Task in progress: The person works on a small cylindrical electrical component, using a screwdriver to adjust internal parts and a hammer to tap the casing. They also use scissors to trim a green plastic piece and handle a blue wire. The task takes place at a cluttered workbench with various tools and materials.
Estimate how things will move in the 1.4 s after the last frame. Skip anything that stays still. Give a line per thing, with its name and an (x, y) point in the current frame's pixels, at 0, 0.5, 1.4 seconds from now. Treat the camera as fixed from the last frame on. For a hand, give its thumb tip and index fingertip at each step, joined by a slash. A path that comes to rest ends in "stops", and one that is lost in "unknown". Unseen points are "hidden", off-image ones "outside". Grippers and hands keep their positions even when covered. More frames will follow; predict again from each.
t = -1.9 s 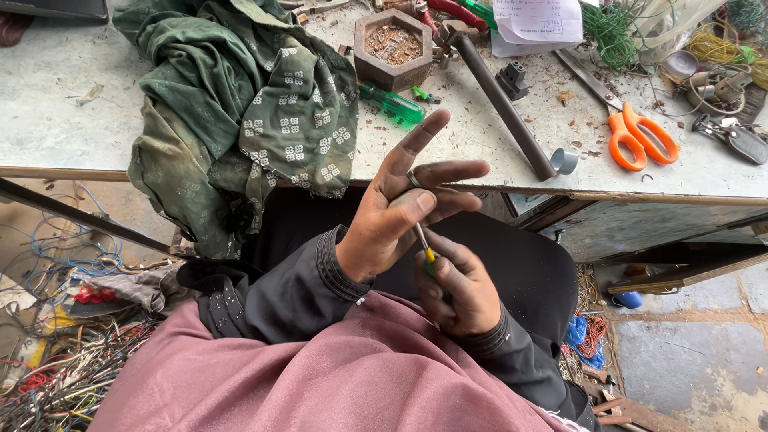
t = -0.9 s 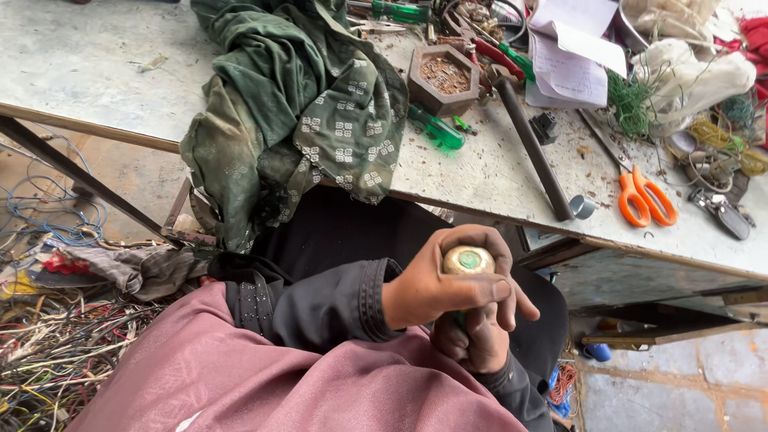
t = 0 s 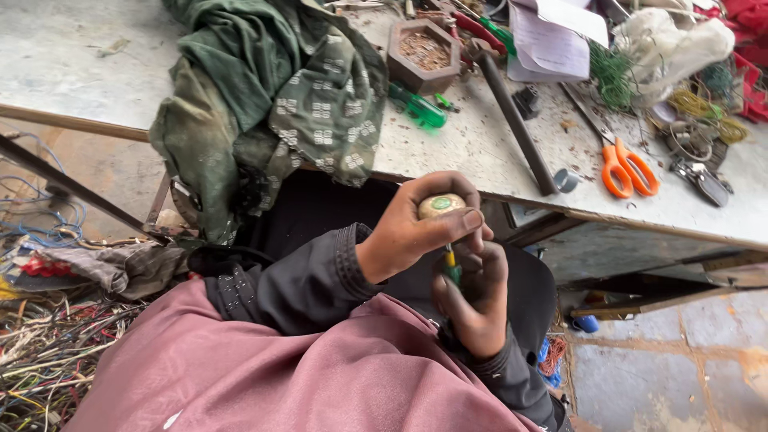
green-handled screwdriver with yellow sleeve: (451, 263) (485, 238) outside
small round metal component with green center: (442, 208) (459, 182) (454, 10)
hammer with dark metal handle: (514, 118) (514, 118) (518, 102)
left hand: (475, 216)/(475, 215) (463, 202)/(487, 164) (477, 20)/outside
right hand: (445, 283)/(469, 240) (477, 251)/(496, 225) (519, 149)/(543, 116)

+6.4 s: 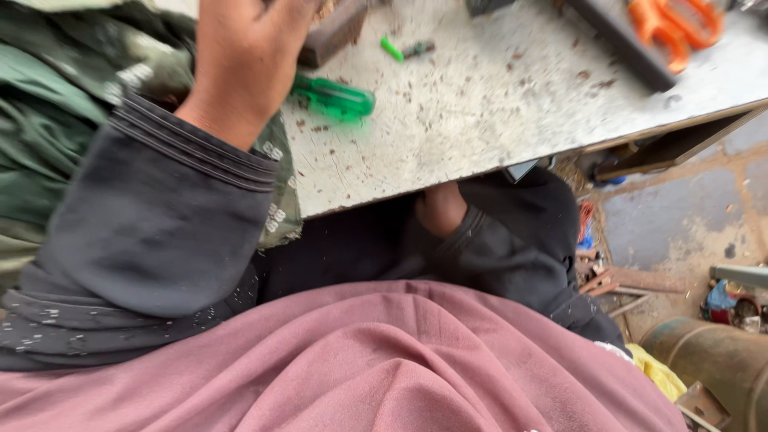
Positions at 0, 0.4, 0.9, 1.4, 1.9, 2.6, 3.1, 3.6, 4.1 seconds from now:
small round metal component with green center: hidden outside hidden hidden hidden outside (432, 69) (436, 93) (467, 129)
hammer with dark metal handle: (612, 34) (612, 34) (603, 17) (605, 12) outside (622, 14) (601, 100) stops
left hand: outside/(317, 8) outside outside outside outside outside outside outside outside
right hand: (415, 211)/(404, 194) (541, 183)/(518, 154) (585, 41)/outside (602, 20)/outside (625, 29)/outside (595, 48)/outside (439, 74)/outside (412, 78)/outside (449, 130)/(446, 99)

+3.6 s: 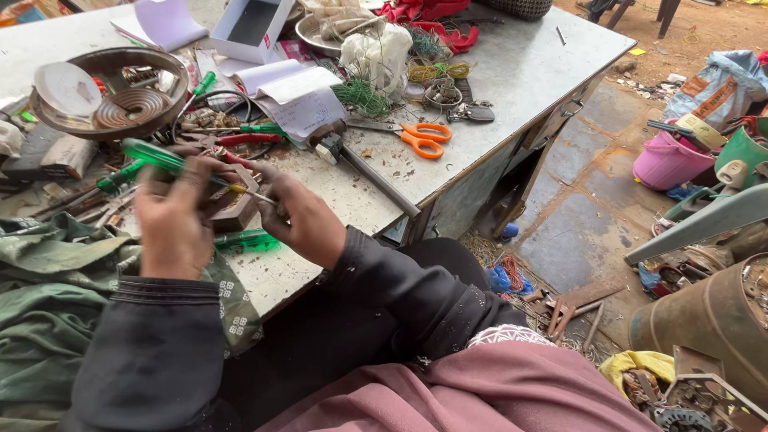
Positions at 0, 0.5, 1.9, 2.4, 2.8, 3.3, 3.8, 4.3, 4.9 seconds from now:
green-handled screwdriver with yellow sleeve: (192, 170) (198, 181) (316, 288) (324, 304) (347, 325) (383, 349) (405, 375) hidden hidden
small round metal component with green center: (281, 210) (314, 220) (419, 293) (414, 287) (403, 302) (404, 333) (433, 368) (386, 328) (384, 315)
left hand: (188, 160)/(186, 154) (200, 172)/(202, 157) (316, 294)/(305, 272) (287, 296)/(285, 259) (340, 339)/(342, 318) (382, 363)/(377, 359) (405, 387)/(408, 391) (389, 341)/(404, 335) (387, 331)/(399, 346)
right hand: (263, 210)/(257, 161) (301, 224)/(293, 212) (395, 293)/(386, 281) (392, 298)/(385, 286) (390, 310)/(383, 305) (390, 356)/(397, 337) (422, 397)/(429, 369) (386, 349)/(366, 324) (377, 327)/(370, 313)

